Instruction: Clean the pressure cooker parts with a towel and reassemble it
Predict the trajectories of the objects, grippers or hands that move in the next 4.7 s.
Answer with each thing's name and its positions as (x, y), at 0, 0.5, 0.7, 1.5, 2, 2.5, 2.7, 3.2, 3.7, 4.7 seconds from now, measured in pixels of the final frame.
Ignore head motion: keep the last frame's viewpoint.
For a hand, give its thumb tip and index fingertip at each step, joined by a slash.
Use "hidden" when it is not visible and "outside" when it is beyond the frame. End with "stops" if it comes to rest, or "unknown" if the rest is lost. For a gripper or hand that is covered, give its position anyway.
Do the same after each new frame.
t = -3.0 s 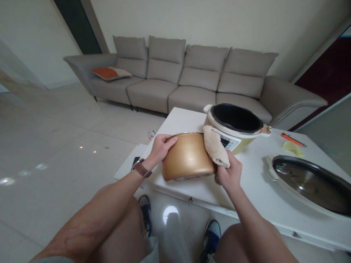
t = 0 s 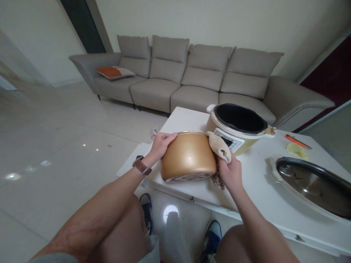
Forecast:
beige towel: (219, 148) (207, 153) (216, 147) (217, 147) (222, 148) (220, 148) (220, 148) (219, 147) (219, 148) (209, 153)
left hand: (177, 133)/(166, 146) (181, 136)/(170, 148) (181, 136)/(170, 147) (182, 136)/(173, 147) (176, 135)/(167, 147) stops
right hand: (220, 156)/(217, 147) (211, 171)/(205, 156) (219, 162)/(216, 147) (221, 161)/(217, 146) (222, 156)/(220, 147) (222, 159)/(217, 152) (221, 159)/(217, 153) (221, 159)/(217, 153) (221, 158)/(218, 155) (217, 171)/(210, 153)

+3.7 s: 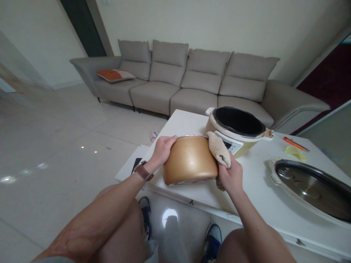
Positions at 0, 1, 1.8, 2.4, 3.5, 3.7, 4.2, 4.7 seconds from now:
beige towel: (219, 150) (209, 156) (208, 155) (216, 153) (220, 151) stops
right hand: (221, 160)/(218, 157) (216, 174)/(210, 156) (216, 172)/(210, 155) (220, 168)/(216, 153) (223, 164)/(218, 156) stops

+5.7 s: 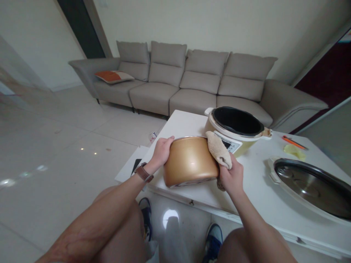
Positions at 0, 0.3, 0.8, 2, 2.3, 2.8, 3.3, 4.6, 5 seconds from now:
beige towel: (219, 151) (219, 151) (209, 156) (219, 151) (215, 153) (218, 151) (222, 151) (223, 151) (214, 156)
right hand: (221, 162)/(217, 156) (221, 161)/(217, 154) (217, 173)/(212, 156) (221, 161)/(218, 153) (218, 169)/(214, 154) (220, 164)/(217, 151) (222, 158)/(220, 150) (225, 163)/(220, 153) (221, 174)/(215, 156)

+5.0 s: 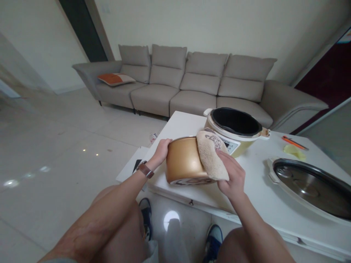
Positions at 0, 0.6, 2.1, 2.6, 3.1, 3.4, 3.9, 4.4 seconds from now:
beige towel: (212, 155) (218, 151) (224, 151) (223, 151) (220, 152) (217, 153) (213, 155) (222, 151)
right hand: (219, 173)/(212, 155) (220, 162)/(217, 151) (226, 162)/(221, 153) (224, 160)/(219, 154) (222, 162)/(217, 156) (221, 166)/(216, 155) (218, 171)/(215, 156) (221, 158)/(219, 151)

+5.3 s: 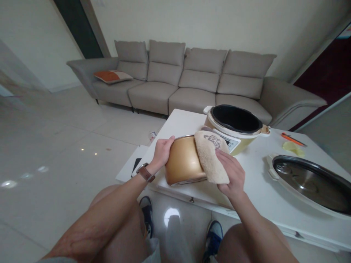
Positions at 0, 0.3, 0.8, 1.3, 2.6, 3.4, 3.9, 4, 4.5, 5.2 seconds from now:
gold inner pot: (186, 160) (190, 159) (192, 159) stops
beige towel: (211, 156) (217, 150) (222, 148) stops
left hand: (175, 136)/(167, 150) (173, 136)/(167, 148) (168, 139)/(165, 148) (170, 139)/(167, 149) stops
right hand: (217, 172)/(211, 157) (221, 163)/(217, 150) (222, 157)/(218, 150) (224, 156)/(221, 149) (221, 160)/(217, 152) (222, 160)/(218, 152) (221, 161)/(218, 152) (221, 161)/(218, 152) (224, 154)/(220, 151) (223, 159)/(220, 151)

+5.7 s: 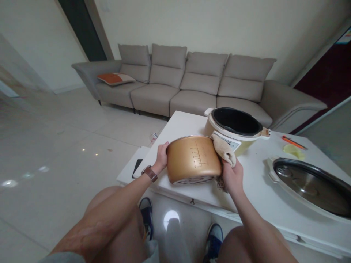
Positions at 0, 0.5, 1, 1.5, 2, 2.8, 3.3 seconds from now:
beige towel: (224, 150) (223, 151) (216, 153) (224, 150) (221, 151) (227, 151) (223, 150)
left hand: (167, 140)/(167, 149) (173, 138)/(169, 148) (173, 138)/(168, 149) (171, 138)/(168, 148) (172, 139)/(169, 148) (172, 138)/(171, 146) (174, 137)/(168, 147)
right hand: (223, 156)/(221, 150) (222, 158)/(220, 151) (221, 169)/(216, 154) (224, 155)/(221, 149) (223, 163)/(220, 151) (226, 154)/(224, 147) (222, 157)/(220, 148)

